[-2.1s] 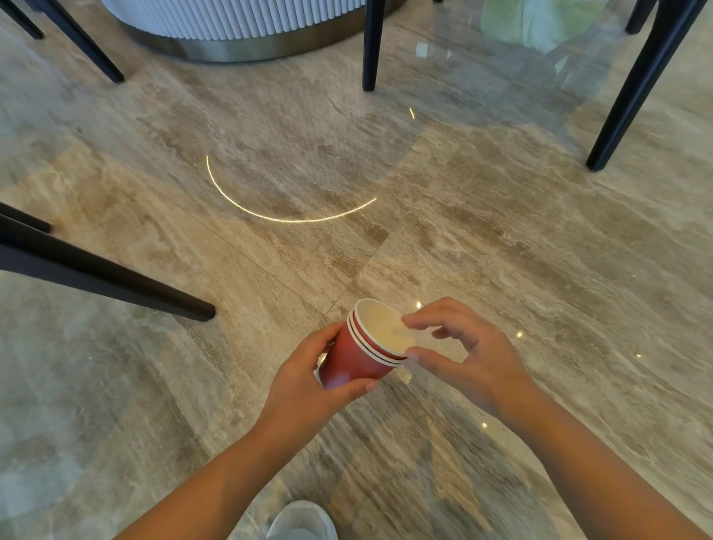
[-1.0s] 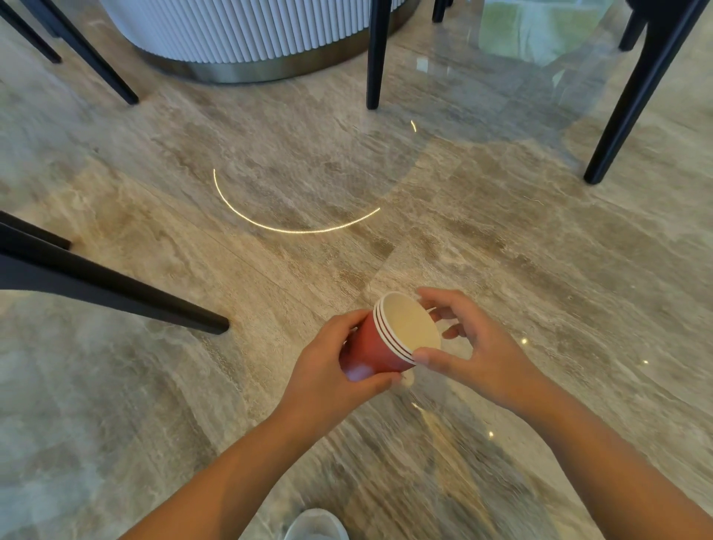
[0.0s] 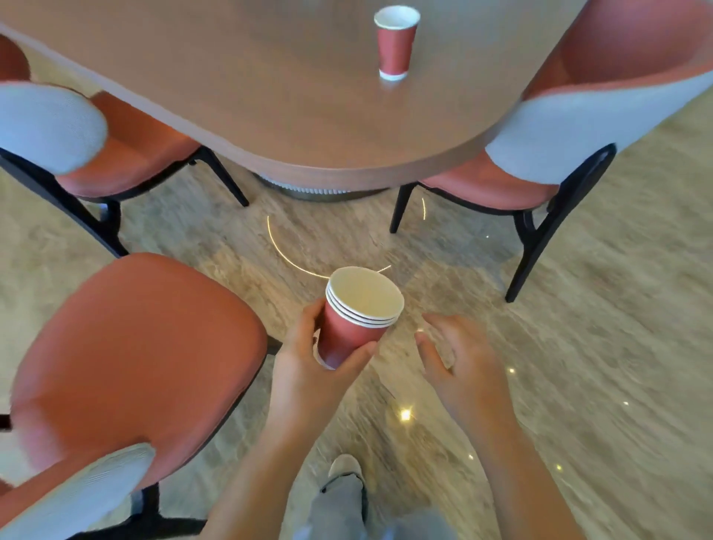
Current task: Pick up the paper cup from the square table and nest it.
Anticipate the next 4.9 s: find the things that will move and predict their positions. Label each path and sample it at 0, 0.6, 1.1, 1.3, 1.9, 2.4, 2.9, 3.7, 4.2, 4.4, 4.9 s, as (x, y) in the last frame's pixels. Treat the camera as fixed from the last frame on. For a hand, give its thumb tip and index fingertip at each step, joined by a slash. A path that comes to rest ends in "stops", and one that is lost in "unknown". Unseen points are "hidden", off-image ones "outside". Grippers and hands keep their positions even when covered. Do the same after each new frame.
stack of red paper cups: (356, 316) (260, 217) (242, 107) (286, 77) outside outside outside outside outside outside outside
red paper cup: (396, 42) (396, 42) (396, 42) (396, 42) (396, 42) (396, 42) (396, 42) (398, 42) outside outside outside
left hand: (375, 348)/(342, 301) (291, 257)/(229, 193) (260, 140)/(218, 90) (299, 98)/(264, 66) outside outside outside (346, 0)/outside (369, 2)/outside outside (388, 1)/outside
right hand: (418, 334)/(421, 316) (422, 256)/(435, 206) (384, 159)/(405, 106) (404, 117)/(422, 73) outside outside (391, 18)/outside (386, 27)/(404, 6) outside outside outside

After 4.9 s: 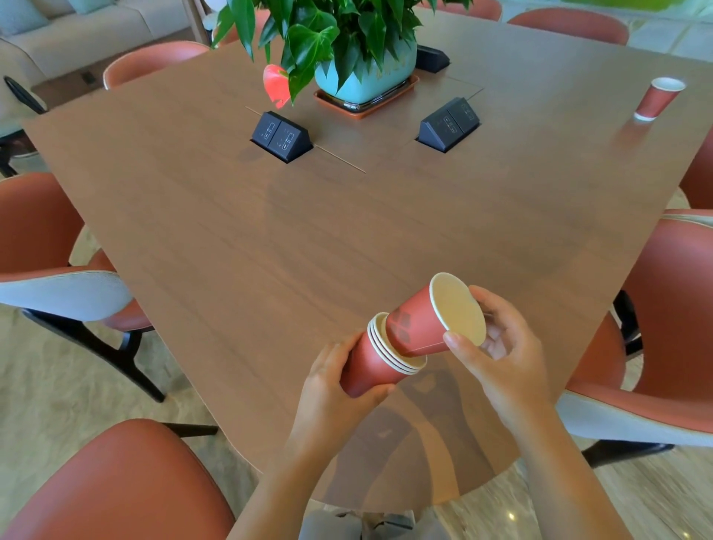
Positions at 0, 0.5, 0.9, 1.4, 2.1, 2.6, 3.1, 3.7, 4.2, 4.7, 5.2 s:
stack of red paper cups: (378, 356) (388, 373) (441, 360) (602, 372) outside outside outside outside outside outside outside
red paper cup: (436, 317) (425, 352) hidden hidden hidden hidden hidden hidden hidden hidden hidden
left hand: (390, 389)/(371, 334) (404, 412)/(387, 342) (446, 409)/(434, 334) (594, 437)/(581, 340) outside unknown
right hand: (443, 339)/(462, 290) (422, 381)/(432, 330) (451, 377)/(475, 331) (631, 444)/outside outside outside outside outside outside outside outside

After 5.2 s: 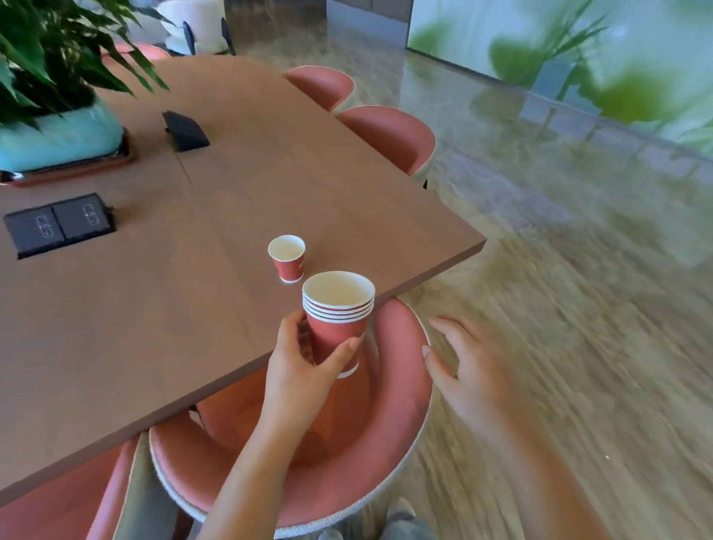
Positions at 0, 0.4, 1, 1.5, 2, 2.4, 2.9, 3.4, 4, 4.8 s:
stack of red paper cups: (338, 320) (334, 263) (259, 283) (239, 284) (230, 288) (236, 287) (252, 282) (268, 284) (271, 292) (283, 279)
red paper cup: (287, 258) (287, 258) (287, 258) (287, 258) (286, 257) (289, 258) (296, 237) (296, 214) (295, 233) hidden
left hand: (356, 344)/(324, 316) (354, 282)/(318, 260) (282, 293)/(243, 285) (263, 294)/(222, 285) (255, 298)/(216, 288) (260, 297)/(221, 288) (276, 297)/(238, 280) (289, 302)/(252, 278) (291, 307)/(248, 283) (303, 301)/(259, 272)
right hand: (425, 350)/(428, 321) (398, 268)/(396, 246) (328, 259)/(321, 237) (295, 255)/(294, 229) (279, 262)/(285, 229) (280, 262)/(286, 232) (290, 238)/(296, 206) (298, 210)/(301, 180) (308, 222)/(291, 198) (298, 267)/(275, 246)

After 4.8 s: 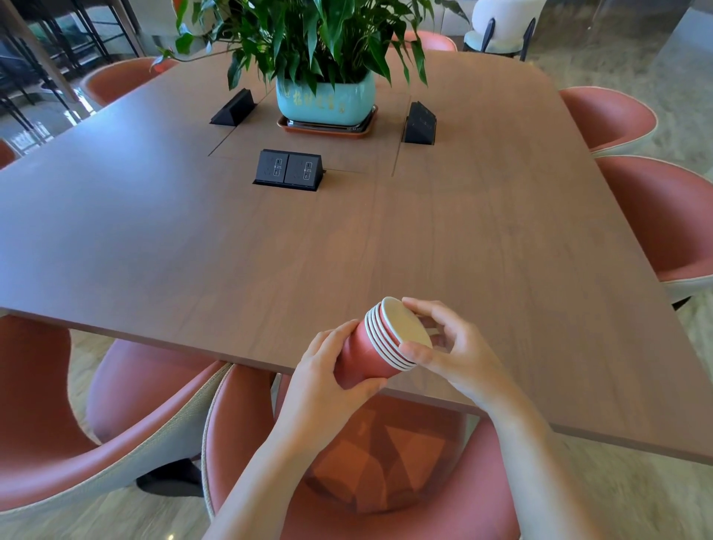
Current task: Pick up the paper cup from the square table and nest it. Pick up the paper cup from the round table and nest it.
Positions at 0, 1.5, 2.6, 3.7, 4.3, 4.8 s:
stack of red paper cups: (379, 344) (222, 432) hidden hidden hidden hidden
left hand: (385, 381)/(362, 318) (252, 466)/(203, 429) unknown
right hand: (397, 347)/(396, 301) (312, 407)/(314, 371) unknown

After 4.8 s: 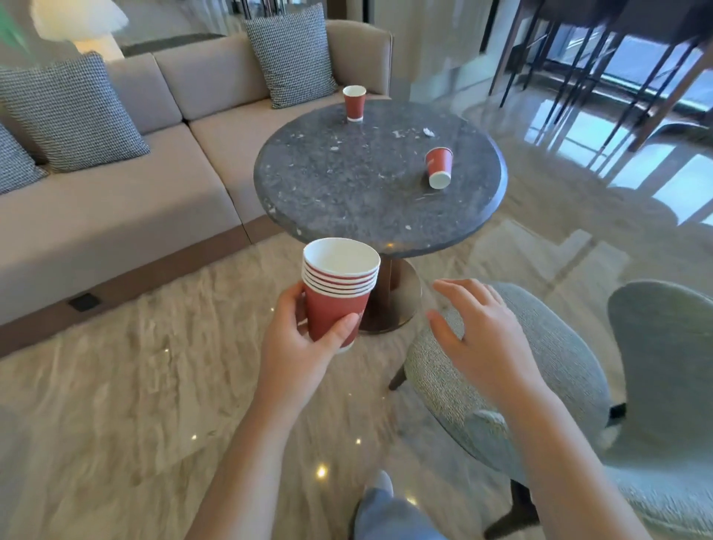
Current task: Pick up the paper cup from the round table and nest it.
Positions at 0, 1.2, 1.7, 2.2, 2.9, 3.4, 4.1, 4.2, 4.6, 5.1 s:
stack of red paper cups: (338, 289) (334, 133) (371, 98) (381, 107) (381, 116) (384, 115) (384, 121) (384, 121) (383, 118) (379, 106)
red paper cup: (439, 167) (439, 167) (439, 167) (439, 167) (432, 165) (432, 95) (405, 90) (406, 92) (403, 95) hidden
left hand: (357, 319)/(322, 288) (336, 147)/(327, 128) (373, 111)/(365, 95) (384, 115)/(374, 102) (384, 126)/(375, 111) (385, 128)/(379, 110) (386, 130)/(381, 112) (386, 130)/(382, 112) (386, 128)/(382, 109) (380, 123)/(374, 99)
right hand: (432, 313)/(436, 285) (386, 150)/(395, 140) (428, 141)/(436, 137) (433, 151)/(454, 142) (425, 154)/(444, 149) (433, 89)/(450, 85) (402, 94)/(420, 81) (401, 96)/(420, 83) (397, 94)/(410, 91) (383, 98)/(391, 95)

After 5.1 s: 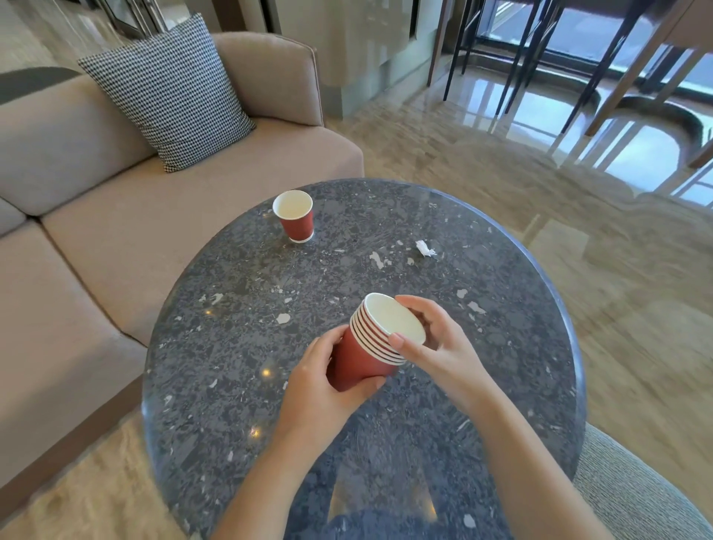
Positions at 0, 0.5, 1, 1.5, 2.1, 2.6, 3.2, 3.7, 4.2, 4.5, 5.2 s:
stack of red paper cups: (375, 342) (259, 305) (178, 238) (197, 205) (216, 195) (214, 198) (200, 227) (202, 257) (196, 260) (195, 267) (195, 271)
red paper cup: (295, 216) (295, 216) (295, 216) (295, 216) (295, 216) (297, 212) (278, 213) (246, 225) (231, 247) (234, 256) hidden
left hand: (386, 379)/(362, 330) (272, 340)/(246, 304) (182, 263)/(176, 240) (196, 223)/(194, 207) (218, 212)/(212, 195) (220, 216)/(208, 196) (200, 255)/(190, 213) (195, 282)/(193, 229) (193, 288)/(190, 232) (194, 293)/(189, 236) (191, 300)/(186, 241)
right hand: (384, 339)/(391, 300) (302, 292)/(317, 265) (260, 256)/(281, 233) (270, 218)/(304, 199) (273, 216)/(312, 191) (278, 213)/(315, 193) (261, 211)/(304, 192) (232, 222)/(280, 206) (208, 254)/(250, 228) (206, 268)/(246, 240) (186, 277)/(230, 249)

